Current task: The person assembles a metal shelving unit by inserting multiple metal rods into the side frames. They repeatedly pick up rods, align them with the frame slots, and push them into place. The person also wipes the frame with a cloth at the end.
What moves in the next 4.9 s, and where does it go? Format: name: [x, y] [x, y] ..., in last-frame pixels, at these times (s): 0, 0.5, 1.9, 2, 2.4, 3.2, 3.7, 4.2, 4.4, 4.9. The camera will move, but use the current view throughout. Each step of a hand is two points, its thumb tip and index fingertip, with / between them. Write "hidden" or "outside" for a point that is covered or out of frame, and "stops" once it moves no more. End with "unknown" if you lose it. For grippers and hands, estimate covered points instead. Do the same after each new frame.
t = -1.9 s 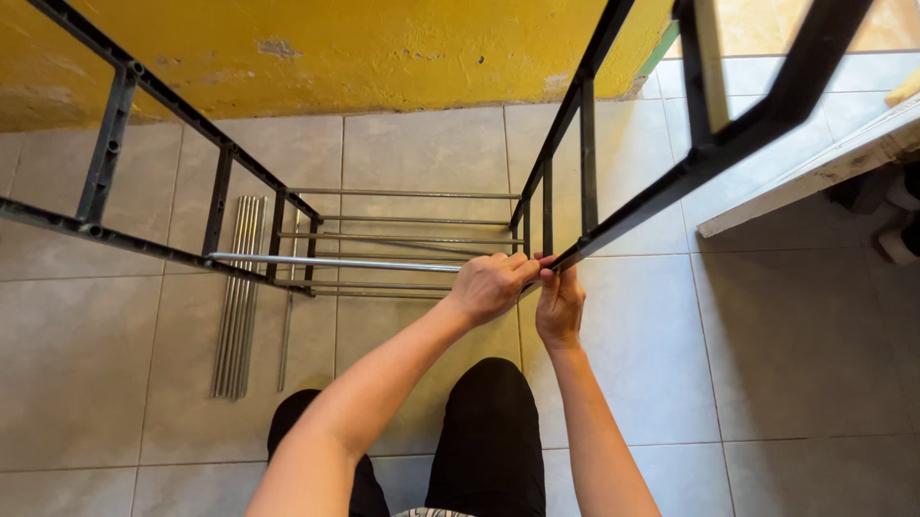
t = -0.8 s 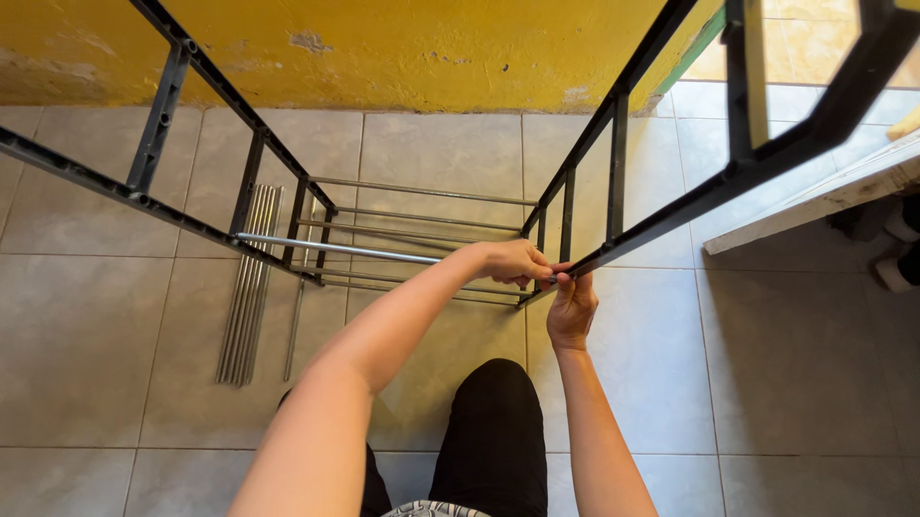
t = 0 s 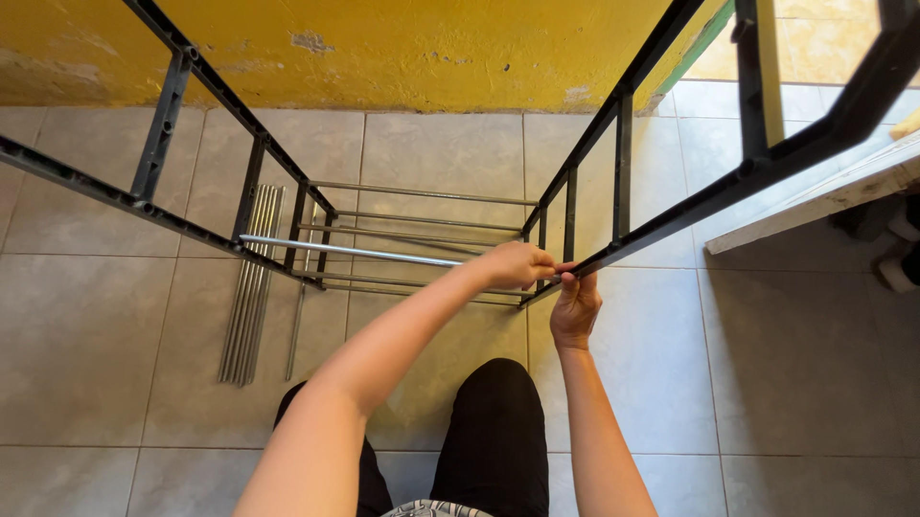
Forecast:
silver metal rod: [398, 257] [400, 252] [397, 261] [397, 261] [394, 270] [432, 365] [312, 412] [255, 318] [269, 280] [281, 260]
left hand: [550, 274]/[549, 276] [561, 272]/[558, 281] [547, 280]/[543, 288] [550, 286]/[567, 266] [545, 302]/[538, 299] [500, 425]/[519, 429] outside/[359, 493] [269, 396]/[249, 370] [278, 364]/[260, 339] [258, 336]/[257, 315]
right hand: [567, 267]/[565, 264] [568, 266]/[564, 264] [566, 273]/[560, 270] [566, 271]/[561, 267] [564, 272]/[559, 270] [462, 333]/[453, 325] [314, 376]/[311, 359] [267, 318]/[272, 296] [277, 302]/[290, 286] [311, 307]/[312, 283]

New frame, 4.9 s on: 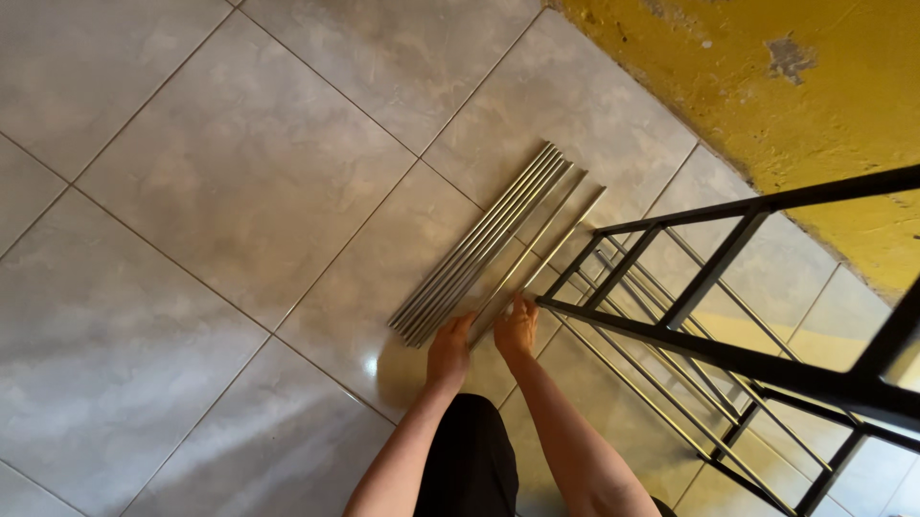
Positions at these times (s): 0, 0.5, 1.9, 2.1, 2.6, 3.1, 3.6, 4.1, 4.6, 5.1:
silver metal rod: [712, 352] [712, 352] [712, 352] [721, 405] [732, 416] [741, 428] [841, 450] stops
left hand: [460, 336]/[472, 312] [459, 333]/[468, 305] [586, 271]/[576, 263] [593, 272]/[591, 286] [659, 287]/[623, 312] [629, 285]/[603, 306] [627, 435]/[619, 428] outside outside [833, 497]/[854, 488]
right hand: [502, 316]/[518, 289] [485, 312]/[500, 285] [654, 360]/[672, 344] [649, 338]/[667, 322] [647, 316]/[651, 318] [640, 324]/[641, 325] [748, 428]/[766, 416] outside outside [829, 488]/[814, 468]

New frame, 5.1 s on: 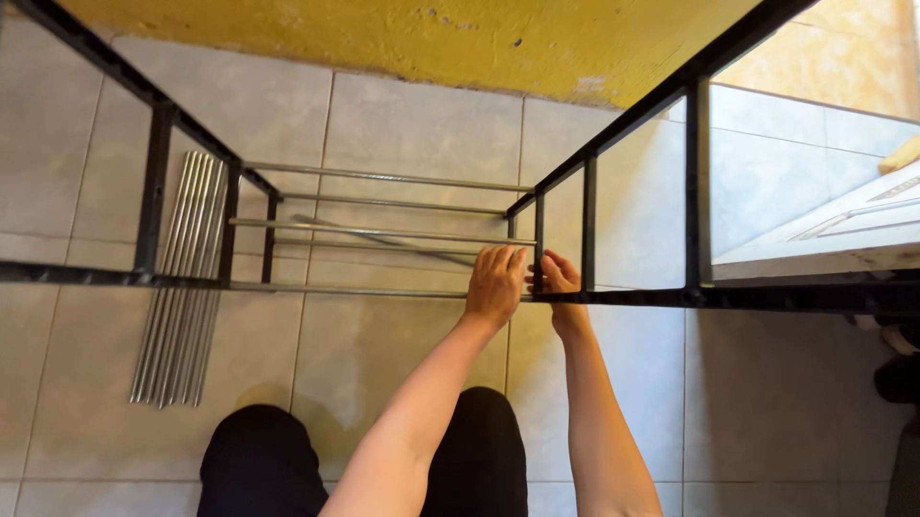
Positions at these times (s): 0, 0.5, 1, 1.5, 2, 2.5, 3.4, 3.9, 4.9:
silver metal rod: [382, 233] [385, 218] [382, 230] [381, 234] [358, 226] [384, 306] outside outside [100, 398]
left hand: [521, 266]/[526, 248] [525, 244]/[530, 236] [525, 244]/[523, 243] [522, 246]/[526, 243] [499, 258]/[501, 252] [509, 358]/[522, 353] outside outside [166, 432]/[167, 411]
right hand: [547, 260]/[543, 251] [539, 249]/[531, 246] [539, 246]/[532, 244] [540, 250]/[534, 246] [539, 252]/[531, 249] [530, 328]/[517, 325] [336, 422]/[321, 393] [310, 456]/[300, 450] [196, 420]/[198, 420]

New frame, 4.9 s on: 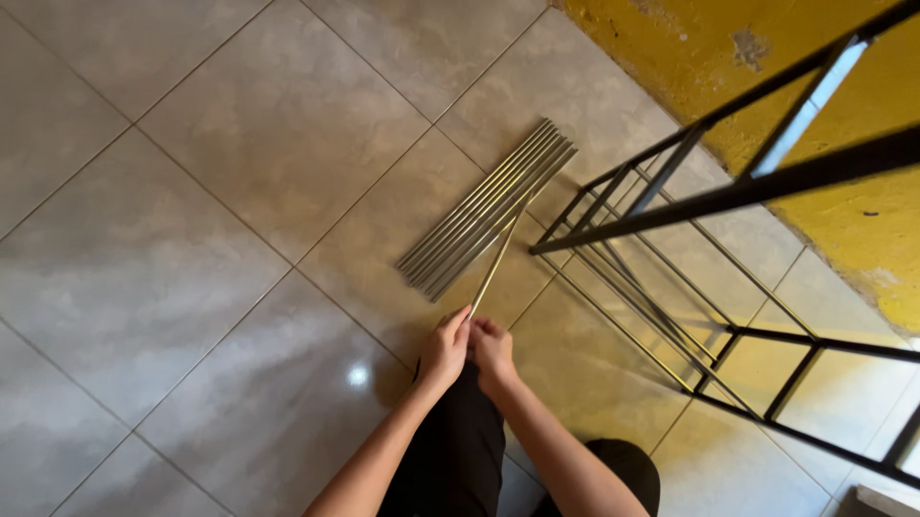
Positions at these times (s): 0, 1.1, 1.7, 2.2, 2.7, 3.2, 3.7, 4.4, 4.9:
silver metal rod: [489, 276] [506, 202] [501, 205] hidden hidden hidden hidden hidden hidden
silver metal rod: [657, 327] [657, 327] [657, 327] [657, 327] [657, 327] [629, 333] [626, 344] [633, 347] [621, 355]
left hand: [466, 320]/[468, 304] [482, 221]/[480, 193] [480, 224]/[483, 196] [501, 259]/[514, 223] [537, 271]/[538, 255] [538, 207]/[540, 216] [559, 214]/[559, 215] [566, 210]/[568, 213] [573, 211]/[570, 217]
right hand: [471, 322]/[465, 322] [487, 223]/[499, 216] [481, 228]/[499, 218] [509, 252]/[512, 243] [558, 266]/[562, 257] [558, 257]/[564, 247] [553, 260]/[558, 259] [557, 260]/[561, 249] [542, 258]/[533, 271]

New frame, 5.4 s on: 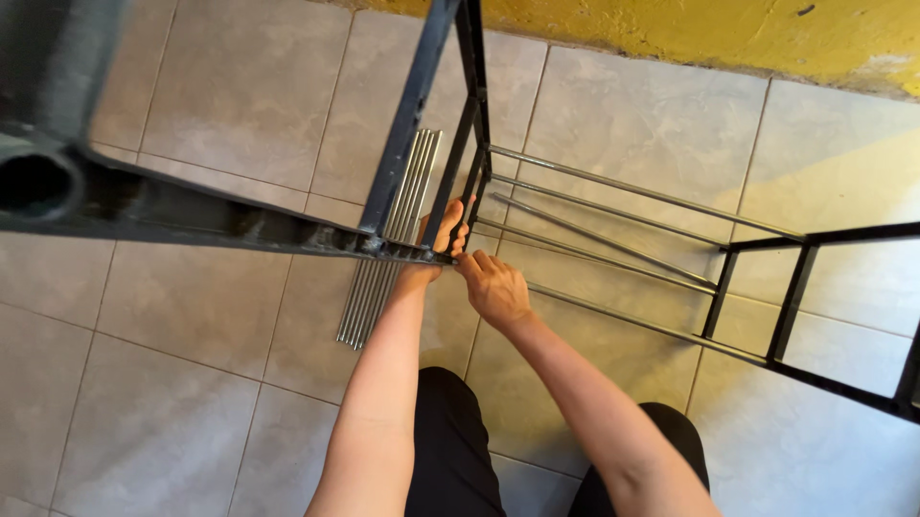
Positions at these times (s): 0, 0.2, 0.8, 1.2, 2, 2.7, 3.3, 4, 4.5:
silver metal rod: [611, 312] [607, 317] [608, 317] [617, 306] [609, 308] [617, 317] [585, 300] [583, 300] [620, 333]
left hand: [457, 203]/[471, 201] [459, 205]/[472, 202] [462, 203]/[474, 201] [458, 205]/[472, 202] [558, 335]/[555, 330] [752, 353]/[749, 342] [735, 328]/[720, 328] [738, 335]/[725, 349] [784, 396]/[776, 386]
right hand: [459, 271]/[463, 264] [456, 264]/[460, 272] [461, 267]/[467, 266] [478, 250]/[473, 263] [621, 313]/[622, 305] [771, 345]/[801, 337] [782, 322]/[763, 335] [790, 326]/[766, 331] [811, 358]/[817, 334]

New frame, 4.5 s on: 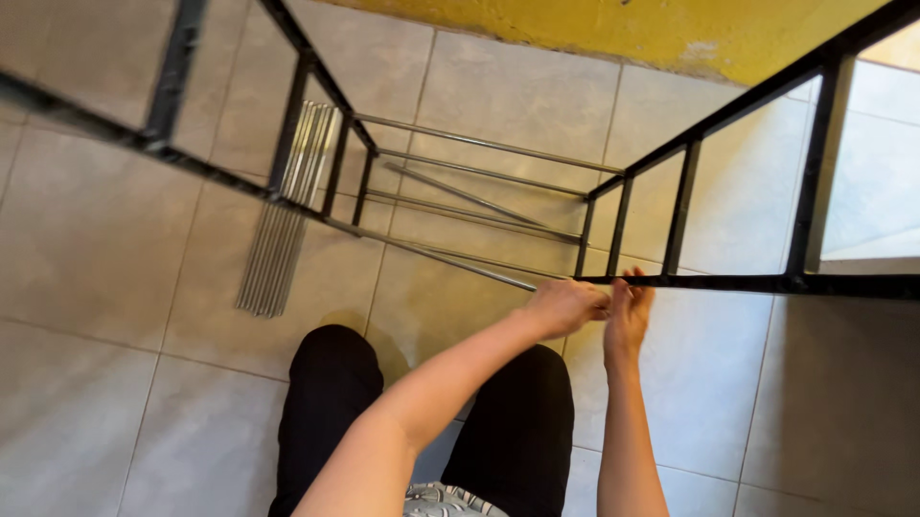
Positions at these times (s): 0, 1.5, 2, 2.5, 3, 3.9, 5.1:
silver metal rod: [467, 264] [221, 318] [274, 232] [287, 209] [285, 208] hidden hidden
silver metal rod: [489, 144] [489, 144] [489, 144] [489, 144] [489, 144] [489, 144] [469, 189]
left hand: [607, 315]/[604, 310] [252, 430]/[255, 391] [281, 279]/[279, 263] [290, 265]/[287, 250] [293, 268]/[288, 254] [304, 169]/[307, 160] [316, 132]/[329, 124]
right hand: [625, 281]/[637, 267] [290, 276]/[280, 269] [302, 227]/[306, 217] [309, 223]/[321, 201] [305, 236]/[315, 210] [333, 210]/[336, 201] [333, 143]/[343, 146]

